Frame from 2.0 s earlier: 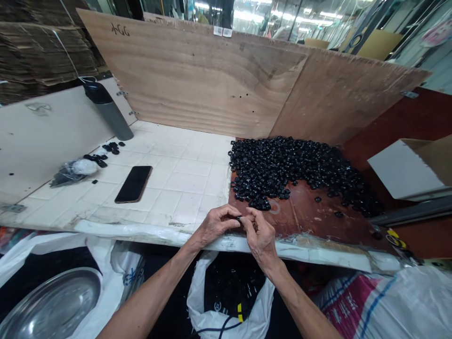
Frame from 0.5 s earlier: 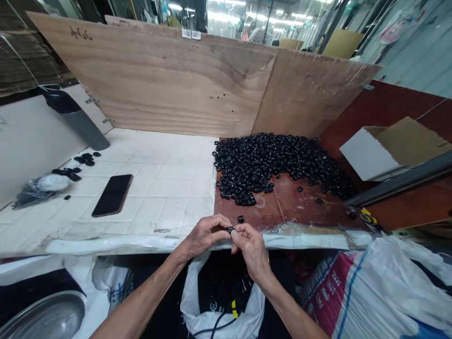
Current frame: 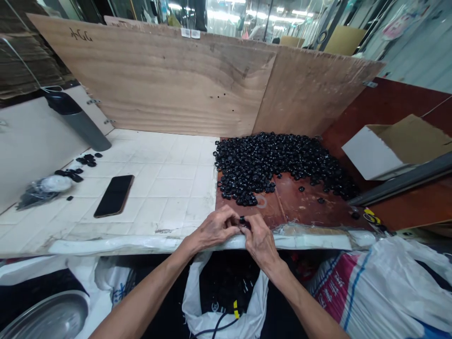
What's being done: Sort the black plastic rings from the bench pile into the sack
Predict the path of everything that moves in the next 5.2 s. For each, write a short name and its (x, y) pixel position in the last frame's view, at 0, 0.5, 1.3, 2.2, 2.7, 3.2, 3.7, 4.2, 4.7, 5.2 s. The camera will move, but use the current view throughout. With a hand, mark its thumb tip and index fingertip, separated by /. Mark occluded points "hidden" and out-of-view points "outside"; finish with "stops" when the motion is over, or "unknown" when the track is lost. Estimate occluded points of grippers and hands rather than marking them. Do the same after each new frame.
black plastic ring: (242, 219) (241, 219) (238, 220) (246, 217) (239, 219) (239, 224) (227, 226) hidden hidden hidden
black plastic ring: hidden hidden hidden hidden hidden hidden hidden (242, 212) (230, 210) (221, 216)
left hand: (236, 227)/(239, 223) (224, 201)/(229, 193) (220, 213)/(225, 206) (221, 191)/(223, 187) (213, 159)/(210, 154) (220, 151)/(219, 155) (220, 184)/(219, 185) (214, 216)/(213, 210) (217, 223)/(216, 215) (221, 224)/(216, 213)
right hand: (247, 226)/(244, 221) (243, 213)/(237, 213) (240, 222)/(237, 217) (244, 217)/(245, 214) (240, 222)/(239, 220) (238, 227)/(238, 224) (229, 227)/(223, 223) (237, 213)/(236, 209) (231, 213)/(229, 209) (227, 217)/(225, 213)

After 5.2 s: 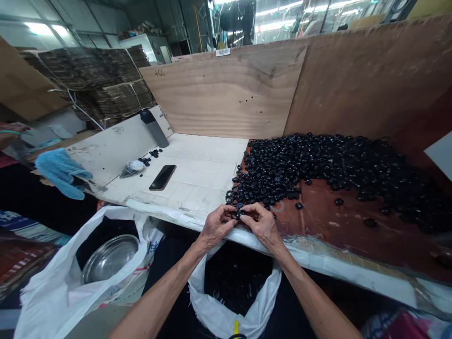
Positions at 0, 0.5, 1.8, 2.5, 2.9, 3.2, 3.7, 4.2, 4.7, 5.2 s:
black plastic ring: (239, 214) (237, 217) (240, 223) (241, 223) (241, 223) (241, 225) (243, 222) (242, 221) (240, 221) (246, 223)
left hand: (237, 221)/(235, 210) (238, 223)/(236, 213) (240, 228)/(241, 221) (240, 229)/(242, 221) (239, 229)/(241, 223) (240, 231)/(243, 223) (242, 228)/(242, 218) (241, 226)/(243, 218) (241, 225)/(242, 218) (244, 228)/(246, 221)
right hand: (243, 216)/(243, 212) (244, 218)/(242, 216) (246, 223)/(243, 229) (247, 226)/(242, 218) (245, 226)/(243, 226) (247, 225)/(242, 227) (248, 224)/(245, 222) (246, 222)/(245, 222) (246, 222)/(242, 218) (251, 226)/(250, 231)

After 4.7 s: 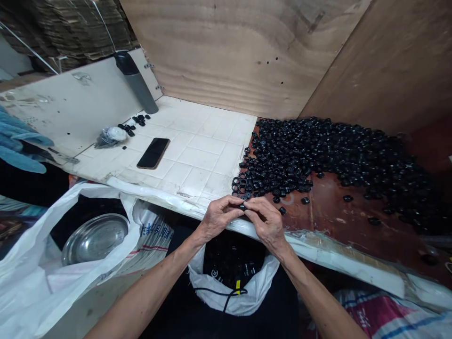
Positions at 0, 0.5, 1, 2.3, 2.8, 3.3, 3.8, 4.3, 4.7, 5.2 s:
black plastic ring: hidden hidden hidden hidden (245, 203) (244, 205) (242, 210) stops
left hand: (243, 212)/(243, 204) (245, 215)/(248, 208) (242, 220)/(245, 213) (235, 224)/(237, 215) (238, 200)/(240, 197) (241, 211)/(241, 199) (239, 216)/(243, 208) stops
right hand: (249, 209)/(245, 205) (253, 214)/(251, 217) (250, 217)/(247, 218) (249, 218)/(248, 220) (249, 204)/(246, 203) (248, 208)/(247, 203) (249, 209)/(246, 217) (249, 212)/(243, 214) (248, 215)/(247, 222) (249, 215)/(246, 214)

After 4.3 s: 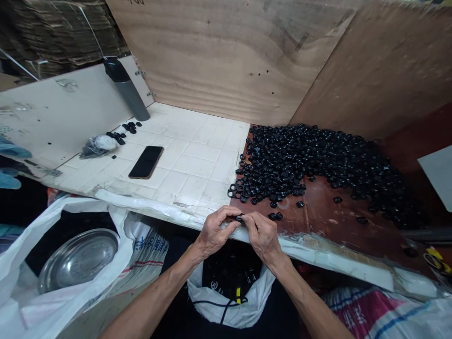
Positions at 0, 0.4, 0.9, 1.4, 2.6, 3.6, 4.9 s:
left hand: (238, 222)/(242, 215) (238, 222)/(241, 215) (238, 223)/(242, 216) (239, 223)/(243, 217) (230, 210)/(232, 203) (236, 214)/(234, 205) (237, 218)/(239, 211)
right hand: (247, 218)/(240, 220) (246, 222)/(245, 229) (247, 221)/(244, 220) (247, 223)/(244, 221) (245, 211)/(245, 211) (241, 210)/(239, 207) (242, 215)/(241, 214)

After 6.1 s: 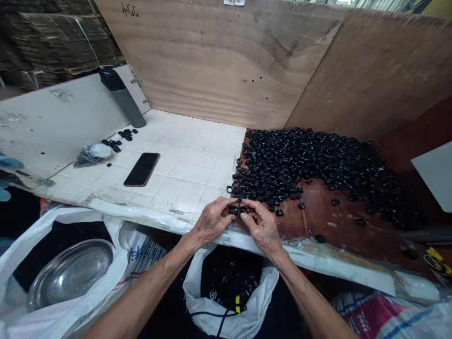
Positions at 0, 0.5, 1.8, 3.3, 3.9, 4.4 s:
black plastic ring: (242, 210) (237, 213) (239, 221) (238, 220) (239, 224) hidden
left hand: (234, 216)/(240, 201) (236, 220)/(236, 210) (238, 225)/(241, 216) (237, 227)/(238, 218) (237, 230)/(236, 219) (231, 244)/(242, 241)
right hand: (244, 214)/(242, 204) (243, 215)/(240, 211) (246, 217)/(243, 226) (243, 222)/(241, 224) (243, 229)/(241, 227) (242, 231)/(242, 237)

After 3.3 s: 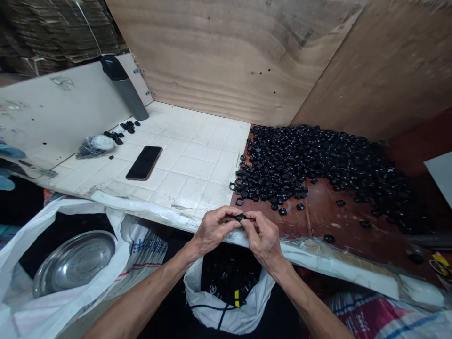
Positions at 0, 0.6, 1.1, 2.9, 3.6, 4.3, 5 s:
black plastic ring: hidden hidden hidden (241, 204) (243, 212) stops
left hand: (238, 224)/(240, 216) (239, 227)/(238, 216) (233, 241)/(243, 238) (242, 207)/(246, 202) (243, 218)/(244, 207) (244, 219)/(245, 213) (242, 221)/(245, 213)
right hand: (245, 220)/(243, 221) (245, 226)/(242, 225) (243, 229)/(243, 234) (251, 201)/(248, 200) (252, 215)/(247, 210) (250, 218)/(245, 215) (250, 217)/(249, 224)

